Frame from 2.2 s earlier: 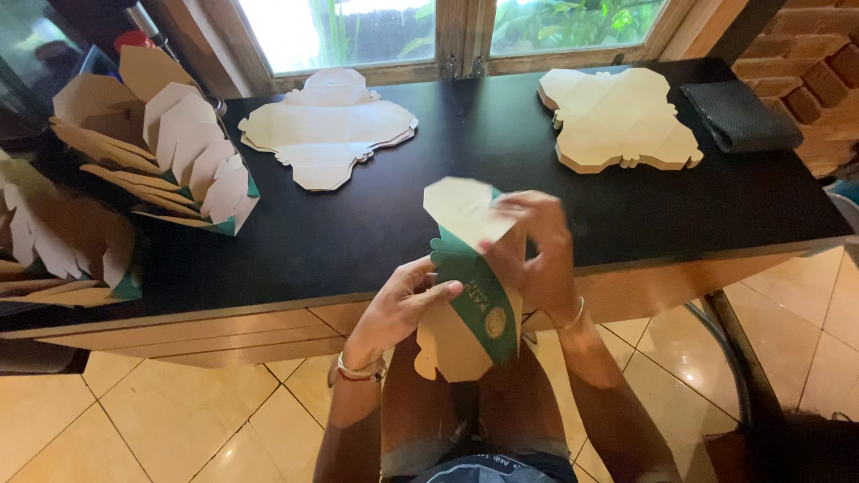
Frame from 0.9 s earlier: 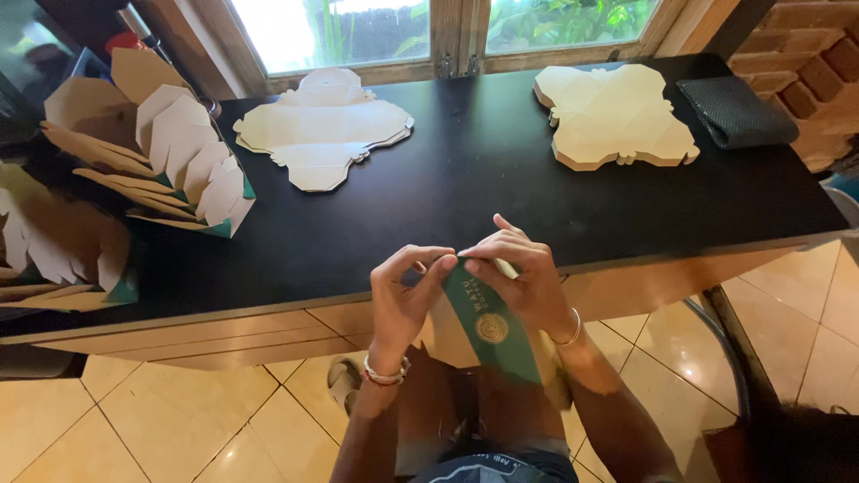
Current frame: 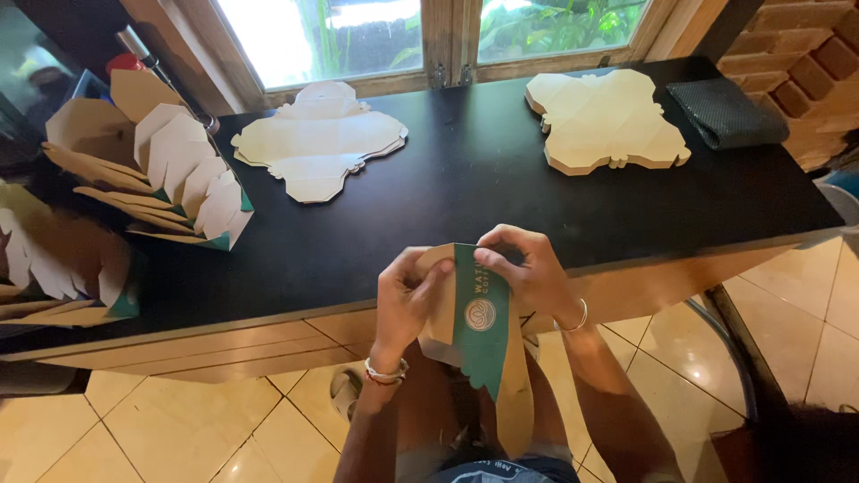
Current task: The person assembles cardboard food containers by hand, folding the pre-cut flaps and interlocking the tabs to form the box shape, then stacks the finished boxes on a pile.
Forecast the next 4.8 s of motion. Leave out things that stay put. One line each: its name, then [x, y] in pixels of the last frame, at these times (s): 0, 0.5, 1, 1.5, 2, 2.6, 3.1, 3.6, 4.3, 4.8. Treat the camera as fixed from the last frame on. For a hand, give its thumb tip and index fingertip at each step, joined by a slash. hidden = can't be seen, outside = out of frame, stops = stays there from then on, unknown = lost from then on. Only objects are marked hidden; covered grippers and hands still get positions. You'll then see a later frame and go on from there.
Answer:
brown and green cardboard food box: [476, 315] [447, 241] [439, 252] [443, 252] [427, 245] [429, 249] [436, 257] [442, 259] [475, 244] [451, 271]
left hand: [451, 261]/[447, 262] [372, 262]/[412, 280] [437, 267]/[447, 265] [452, 271]/[460, 261] [432, 271]/[429, 253] [431, 271]/[427, 249] [447, 281]/[446, 252] [456, 293]/[461, 264] [514, 309]/[516, 271] [447, 271]/[457, 275]
right hand: [478, 254]/[473, 251] [497, 250]/[500, 249] [461, 273]/[476, 262] [481, 258]/[495, 261] [475, 255]/[479, 255] [472, 256]/[477, 257] [473, 264]/[479, 258] [473, 276]/[489, 228] [525, 225]/[506, 233] [492, 274]/[491, 223]

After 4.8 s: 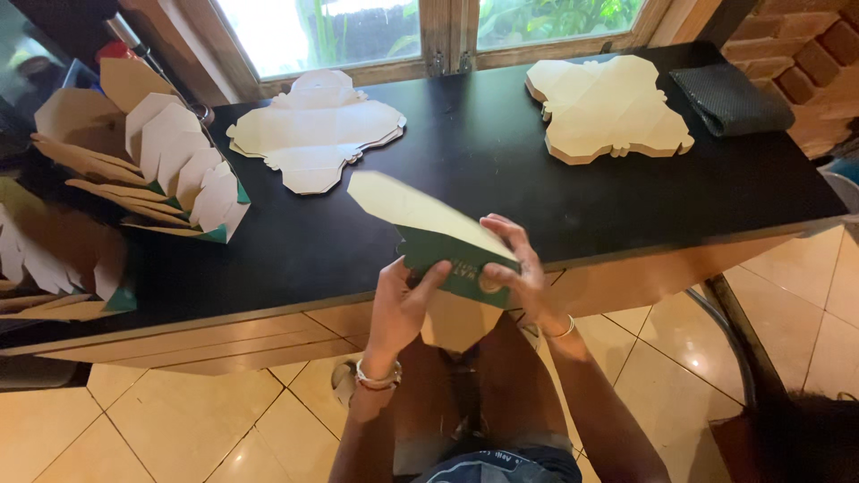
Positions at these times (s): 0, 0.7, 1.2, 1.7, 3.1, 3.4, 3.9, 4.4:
brown and green cardboard food box: [450, 262] [469, 322] [473, 321] [465, 322] [461, 301] [464, 291] [441, 269] [438, 274]
left hand: [446, 261]/[456, 265] [472, 309]/[478, 306] [471, 304]/[473, 304] [450, 281]/[430, 257] [447, 273]/[440, 266] [346, 283]/[389, 317] [420, 286]/[420, 282] [435, 280]/[447, 281]
right hand: [492, 265]/[490, 213] [463, 297]/[455, 257] [463, 292]/[450, 271] [471, 277]/[456, 269] [473, 264]/[471, 238] [489, 272]/[491, 247] [473, 295]/[480, 276] [476, 275]/[494, 277]

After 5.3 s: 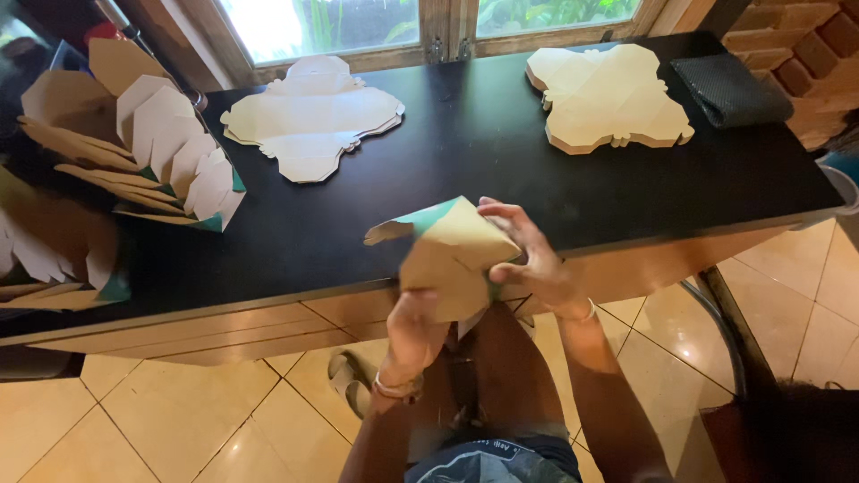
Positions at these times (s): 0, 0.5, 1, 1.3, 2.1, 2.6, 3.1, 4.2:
brown and green cardboard food box: [454, 258] [448, 270] [468, 316] [465, 308] [467, 303] [467, 290] [443, 248] [442, 192]
left hand: [431, 286]/[434, 251] [436, 259]/[434, 235] [463, 292]/[473, 280] [463, 273]/[448, 261] [447, 262]/[449, 263] [448, 269]/[435, 258] [409, 203]/[454, 236] [457, 234]/[454, 214]
right hand: [475, 282]/[479, 217] [472, 301]/[470, 225] [463, 279]/[453, 251] [471, 268]/[460, 269] [473, 265]/[470, 259] [476, 258]/[488, 215] [462, 232]/[466, 211] [476, 194]/[480, 196]

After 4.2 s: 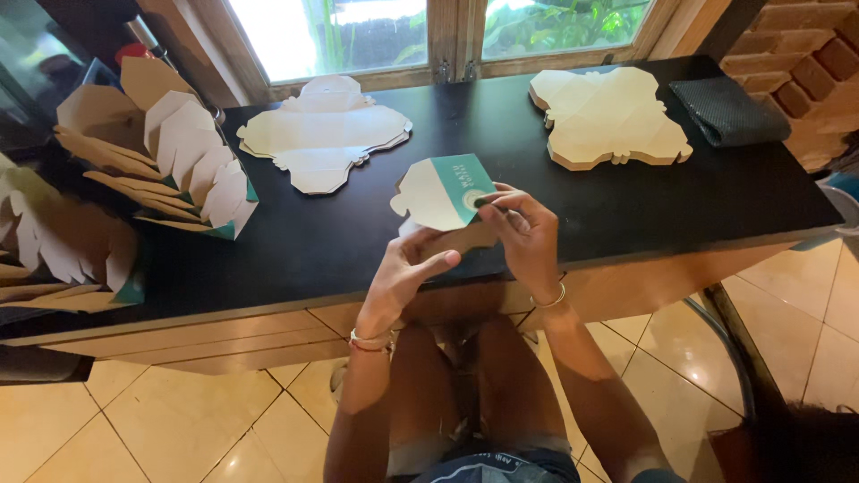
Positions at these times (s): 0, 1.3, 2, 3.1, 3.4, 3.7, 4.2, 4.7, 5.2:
brown and green cardboard food box: [447, 205] [454, 276] [455, 278] [445, 207] [273, 123] [37, 22] [108, 78] [114, 92] [110, 97]
left hand: [461, 246]/[459, 227] [452, 258]/[449, 250] [442, 268]/[442, 238] [473, 268]/[346, 214] [325, 181]/[173, 141] [116, 66]/outside [175, 130]/[16, 76] [157, 128]/[38, 90] [142, 141]/[47, 96]
right hand: [480, 208]/[484, 210] [485, 248]/[467, 250] [475, 260]/[479, 239] [448, 283]/[526, 193] [452, 277]/[476, 199] [457, 266]/[464, 227] [457, 270]/[463, 236] [459, 269]/[464, 241] [459, 271]/[465, 243]

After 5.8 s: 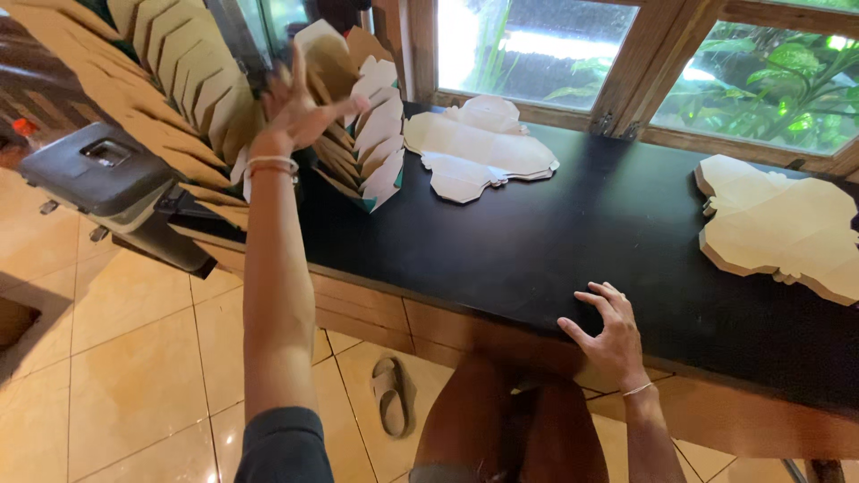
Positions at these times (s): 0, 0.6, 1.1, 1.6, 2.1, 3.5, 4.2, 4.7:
brown and green cardboard food box: [342, 70] [358, 51] [343, 77] stops
brown and green cardboard food box: [479, 148] [479, 148] [479, 148] [484, 144] [504, 150] [627, 328] [641, 335] [628, 360]
left hand: [365, 115]/[294, 49] [393, 38]/[361, 16] [445, 44]/[422, 8] [492, 197]/[473, 184] [485, 188]/[489, 186] [577, 311]/[591, 303] [595, 313]/[593, 305] [582, 321]/[573, 318]
right hand: [562, 320]/[577, 295] [565, 317]/[577, 294] [567, 316]/[582, 296] [565, 317]/[583, 294] [565, 317]/[581, 294] [578, 301]/[583, 279] [599, 314]/[597, 311] [636, 313]/[636, 294]

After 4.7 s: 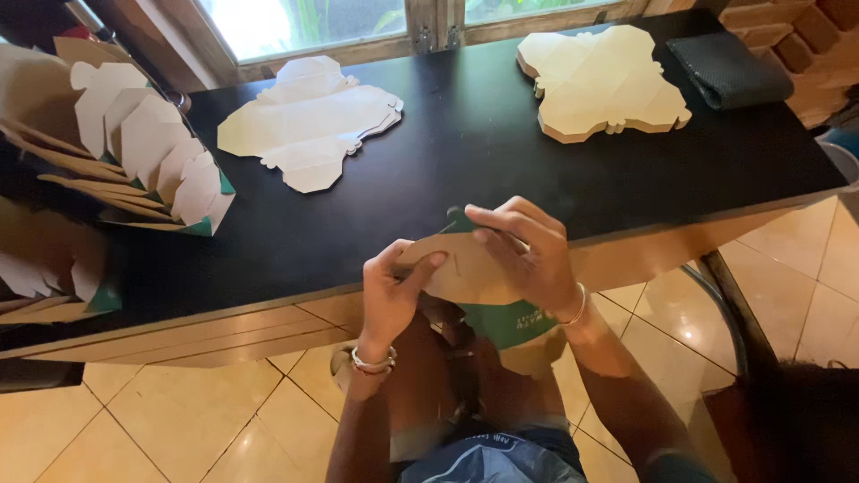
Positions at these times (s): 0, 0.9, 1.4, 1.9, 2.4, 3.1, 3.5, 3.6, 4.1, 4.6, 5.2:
brown and green cardboard food box: [486, 279] [469, 264] [460, 233] [481, 302] [470, 328] [448, 305] [450, 305] [447, 299] [459, 264] [456, 277] [463, 294]
left hand: [444, 257]/[437, 258] [418, 272]/[370, 222] [436, 262]/[439, 249] [445, 282]/[445, 265] [433, 275]/[433, 276] [411, 279]/[419, 283] [416, 287]/[429, 279] [427, 286]/[440, 274] [450, 283]/[436, 271] [454, 287]/[455, 288] [445, 259]/[439, 259]
right hand: [478, 232]/[471, 214] [497, 241]/[502, 207] [477, 274]/[483, 254] [500, 232]/[504, 226] [495, 263]/[484, 267] [487, 269]/[473, 253] [483, 251]/[486, 232] [484, 251]/[484, 229] [503, 222]/[500, 217] [447, 270]/[442, 248] [450, 259]/[443, 246]

